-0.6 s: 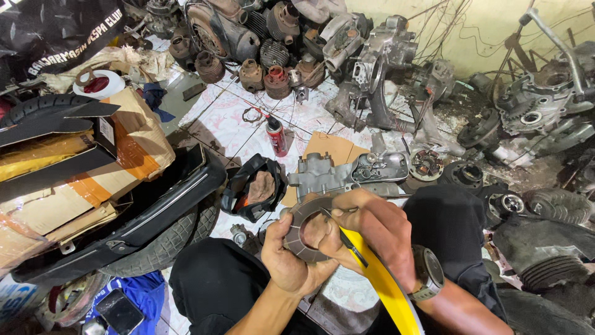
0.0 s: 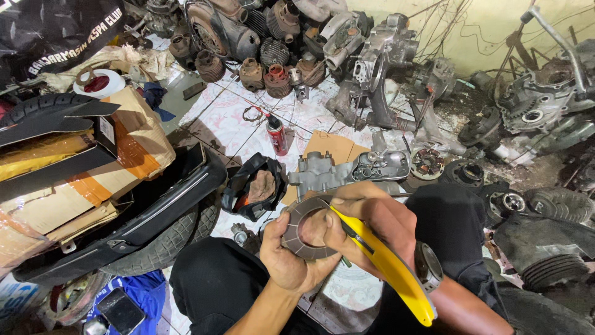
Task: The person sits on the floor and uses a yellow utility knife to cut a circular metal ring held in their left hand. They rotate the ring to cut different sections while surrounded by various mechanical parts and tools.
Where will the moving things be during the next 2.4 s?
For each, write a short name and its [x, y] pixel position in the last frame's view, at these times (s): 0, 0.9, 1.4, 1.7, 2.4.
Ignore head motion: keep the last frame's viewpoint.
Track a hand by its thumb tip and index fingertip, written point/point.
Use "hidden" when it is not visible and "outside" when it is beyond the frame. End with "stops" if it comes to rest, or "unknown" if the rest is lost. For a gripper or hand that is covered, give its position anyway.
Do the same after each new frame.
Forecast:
yellow utility knife: [387, 262] [379, 265] [384, 272] [385, 275] [396, 252]
left hand: [283, 215]/[315, 199] [285, 213]/[315, 197] [289, 215]/[318, 200] [288, 216]/[316, 206] [286, 212]/[327, 194]
right hand: [329, 227]/[336, 210] [325, 219]/[335, 210] [329, 224]/[341, 219] [328, 229]/[336, 220] [334, 220]/[346, 216]

